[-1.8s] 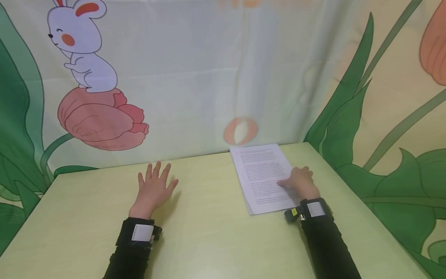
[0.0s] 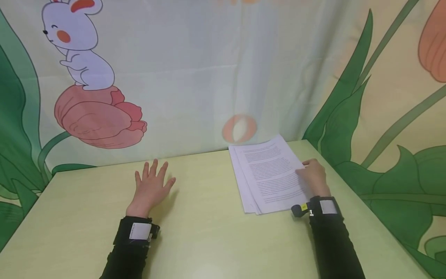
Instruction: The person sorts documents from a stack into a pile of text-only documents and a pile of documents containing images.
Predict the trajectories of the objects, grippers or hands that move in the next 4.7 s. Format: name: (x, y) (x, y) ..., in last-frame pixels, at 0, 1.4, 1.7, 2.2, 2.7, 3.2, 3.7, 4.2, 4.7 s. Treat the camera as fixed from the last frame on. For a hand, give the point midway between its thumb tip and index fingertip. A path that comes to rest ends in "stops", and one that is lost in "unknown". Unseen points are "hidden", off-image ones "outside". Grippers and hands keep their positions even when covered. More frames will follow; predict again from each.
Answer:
white sheets with full-page text: (272, 174) (235, 162) (216, 165) (190, 172) (175, 185) (158, 204) (147, 212) stops
right hand: (298, 166) (265, 157) (246, 158) (221, 163) (205, 173) (188, 191) (182, 202) (181, 209) (179, 213)

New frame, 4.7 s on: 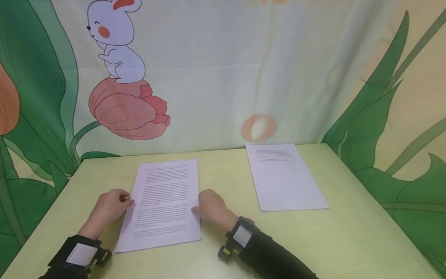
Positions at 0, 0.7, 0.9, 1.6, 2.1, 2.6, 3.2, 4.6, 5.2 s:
white sheets with one short paragraph: (284, 175) (284, 175) (284, 175) (284, 175) (284, 175) (284, 175) (284, 175) (291, 174) (299, 176)
left hand: (133, 197) (168, 205) (170, 208) unknown
right hand: (197, 205) (199, 208) (199, 205) (235, 178) (291, 173) (303, 185) (306, 185) (311, 182) (321, 178)

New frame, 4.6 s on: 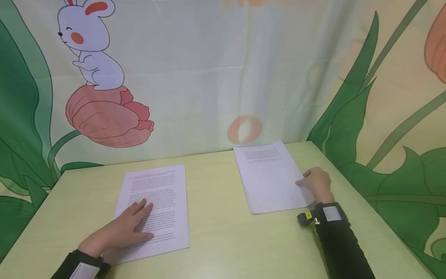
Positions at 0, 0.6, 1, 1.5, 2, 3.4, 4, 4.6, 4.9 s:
white sheets with one short paragraph: (272, 175) (279, 176) (283, 176) (285, 170) (282, 163) (251, 158) (234, 165) (222, 172) (219, 178)
right hand: (298, 180) (307, 176) (311, 170) (317, 168) (315, 165) (286, 159) (268, 162) (255, 169) (251, 174)

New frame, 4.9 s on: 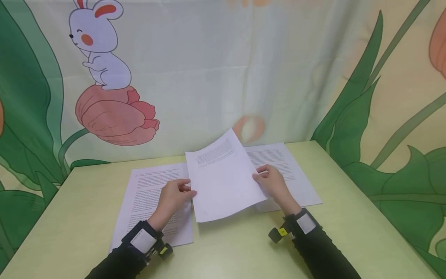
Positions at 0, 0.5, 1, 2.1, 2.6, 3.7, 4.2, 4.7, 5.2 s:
white sheets with one short paragraph: (222, 177) (222, 190) (221, 193) (223, 197) stops
left hand: (193, 185) (192, 193) (191, 196) (195, 200) (216, 211) unknown
right hand: (254, 173) (250, 185) (251, 193) (255, 198) (254, 198) (301, 179) (298, 182) stops

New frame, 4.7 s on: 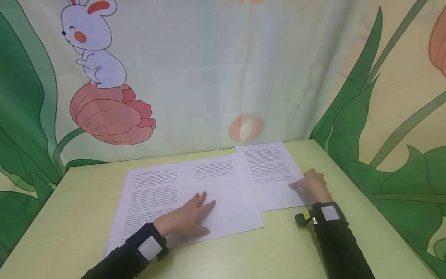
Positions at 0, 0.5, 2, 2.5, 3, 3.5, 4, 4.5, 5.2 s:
white sheets with half-page text: (273, 174) (274, 174) (289, 169) (296, 163) (289, 155) (270, 156) (245, 156) (225, 159) (196, 171)
right hand: (295, 182) (295, 181) (318, 170) (326, 169) (321, 162) (302, 160) (279, 158) (259, 158) (228, 167)

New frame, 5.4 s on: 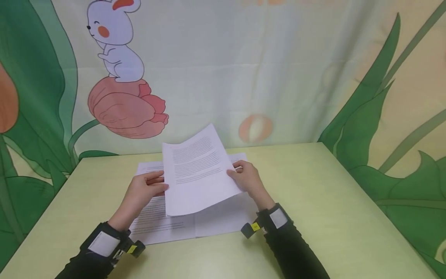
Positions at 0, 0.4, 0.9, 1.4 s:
white sheets with half-page text: (198, 171) (179, 185) (162, 196) hidden
left hand: (168, 177) (151, 185) (133, 194) unknown
right hand: (229, 169) (212, 182) (196, 198) unknown

